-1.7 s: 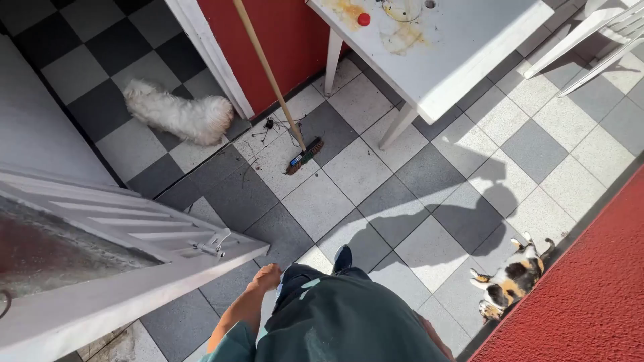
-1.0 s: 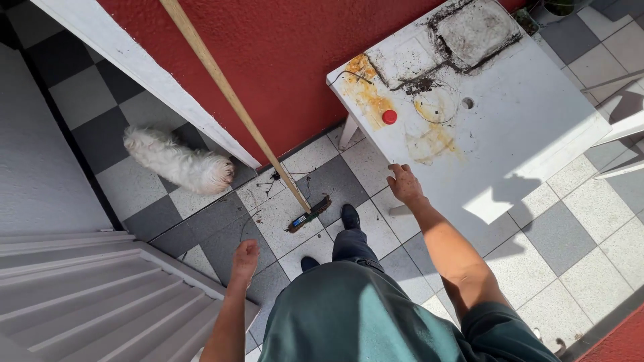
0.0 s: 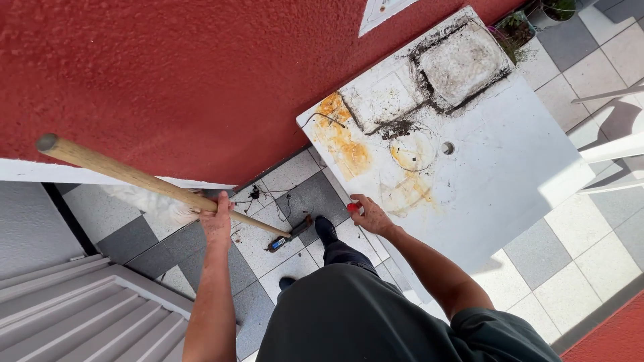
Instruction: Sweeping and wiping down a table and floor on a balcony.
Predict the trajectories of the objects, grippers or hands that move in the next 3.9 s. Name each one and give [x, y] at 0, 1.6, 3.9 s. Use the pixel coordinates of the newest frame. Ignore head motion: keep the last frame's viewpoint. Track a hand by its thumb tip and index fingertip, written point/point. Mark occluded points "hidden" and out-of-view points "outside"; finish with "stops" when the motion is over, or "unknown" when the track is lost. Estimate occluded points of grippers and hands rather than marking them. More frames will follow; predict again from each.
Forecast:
wooden-handled broom: [201, 203] [349, 313] [516, 157]
red bottle cap: [353, 208] [240, 225] [240, 225]
left hand: [224, 193]/[223, 197] outside [573, 188]/[553, 188]
right hand: [352, 213]/[354, 195] [291, 335]/[292, 332] unknown

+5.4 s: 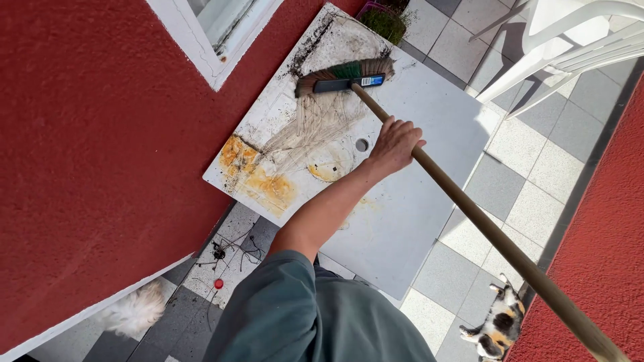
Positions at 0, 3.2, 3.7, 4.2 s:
wooden-handled broom: [418, 154] [472, 285] outside outside
left hand: [425, 148]/[417, 150] [558, 330]/[553, 325] outside outside

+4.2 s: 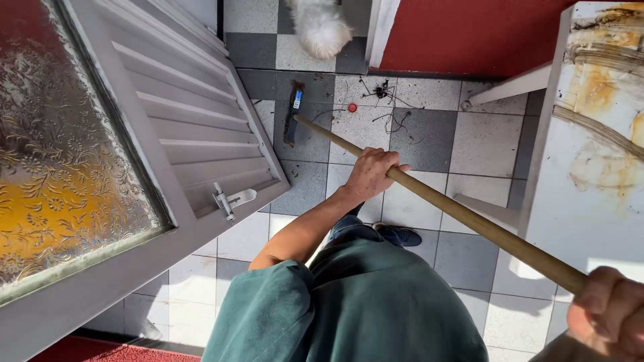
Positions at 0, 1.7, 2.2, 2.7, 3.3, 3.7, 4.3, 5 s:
wooden-handled broom: [397, 176] [486, 207] [462, 225] [517, 236] [490, 209] [467, 232] [494, 241] [427, 235]
clump of dark twigs and dirt: [381, 92] [397, 109] [402, 118] [387, 131] [387, 131] [387, 131] [387, 131] [360, 130]
left hand: [406, 169]/[391, 168] [491, 223]/[499, 215] [473, 241]/[459, 230] [511, 261]/[507, 253] [478, 223]/[484, 219] [473, 255]/[454, 243] [499, 275]/[483, 260] [445, 254]/[431, 249]

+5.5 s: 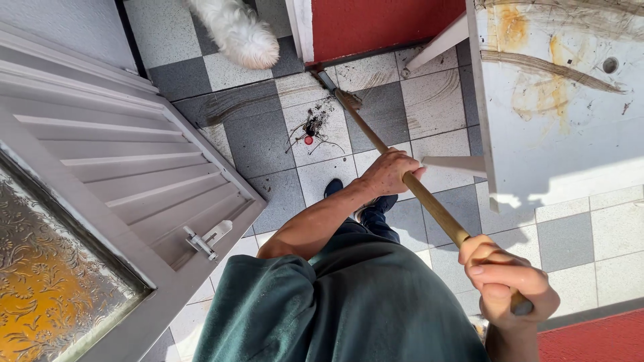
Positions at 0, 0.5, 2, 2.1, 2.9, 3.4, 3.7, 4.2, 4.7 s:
wooden-handled broom: [402, 173] [457, 186] [495, 191] [462, 183] [322, 228] [315, 237] [295, 255] [290, 235] [294, 241]
left hand: [425, 172]/[413, 177] [495, 207]/[479, 208] [496, 203]/[485, 195] [474, 195]/[463, 185] [337, 210]/[331, 223] [326, 235]/[324, 253] [302, 254]/[294, 277] [305, 222]/[307, 229] [304, 231]/[307, 241]
right hand: [484, 289]/[478, 273] outside [612, 226]/[621, 213] [518, 212]/[531, 201] [461, 176]/[462, 163] [417, 145]/[414, 127] [399, 163]/[396, 147] [425, 189]/[422, 173] [407, 163]/[403, 149]

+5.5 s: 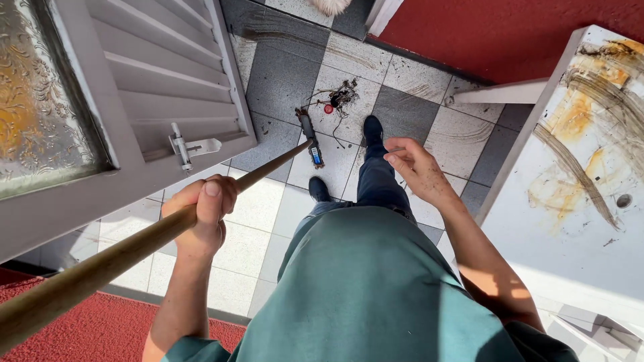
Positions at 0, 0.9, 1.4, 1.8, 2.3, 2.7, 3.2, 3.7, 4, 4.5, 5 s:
wooden-handled broom: [226, 191] [379, 176] [453, 206] [454, 193] [498, 250] [437, 150] outside outside hidden hidden hidden
red bottle cap: [328, 109] [328, 109] [354, 137] [372, 130] [391, 174] hidden hidden hidden hidden hidden hidden
clump of dark twigs and dirt: [342, 97] [342, 97] [369, 129] [388, 127] [414, 174] [385, 102] outside hidden hidden hidden hidden
left hand: [223, 189]/[223, 217] [410, 155]/[398, 163] [479, 205]/[470, 204] [447, 193]/[446, 187] [502, 255]/[498, 251] [453, 154]/[451, 148] outside outside outside outside outside
right hand: [393, 160]/[391, 147] [578, 252]/[530, 256] outside/[638, 359] [562, 301]/[548, 295] outside [608, 284]/[587, 245] outside unknown

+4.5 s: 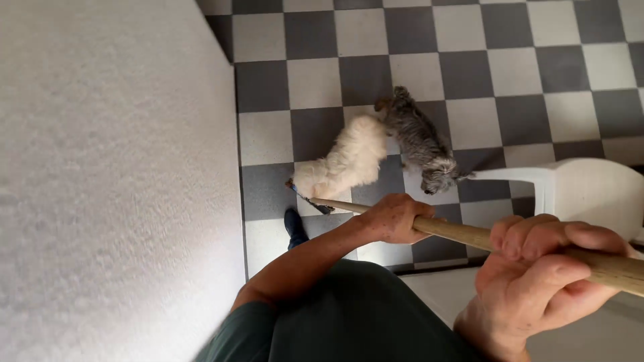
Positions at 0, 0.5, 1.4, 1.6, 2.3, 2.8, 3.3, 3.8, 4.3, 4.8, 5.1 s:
wooden-handled broom: [413, 221] [420, 124] outside outside outside outside outside outside outside outside outside
left hand: [438, 230]/[423, 227] [454, 151]/[427, 151] outside outside outside outside outside outside outside outside outside
right hand: [568, 263]/[558, 237] [582, 111]/[559, 116] outside outside outside outside outside outside outside outside outside

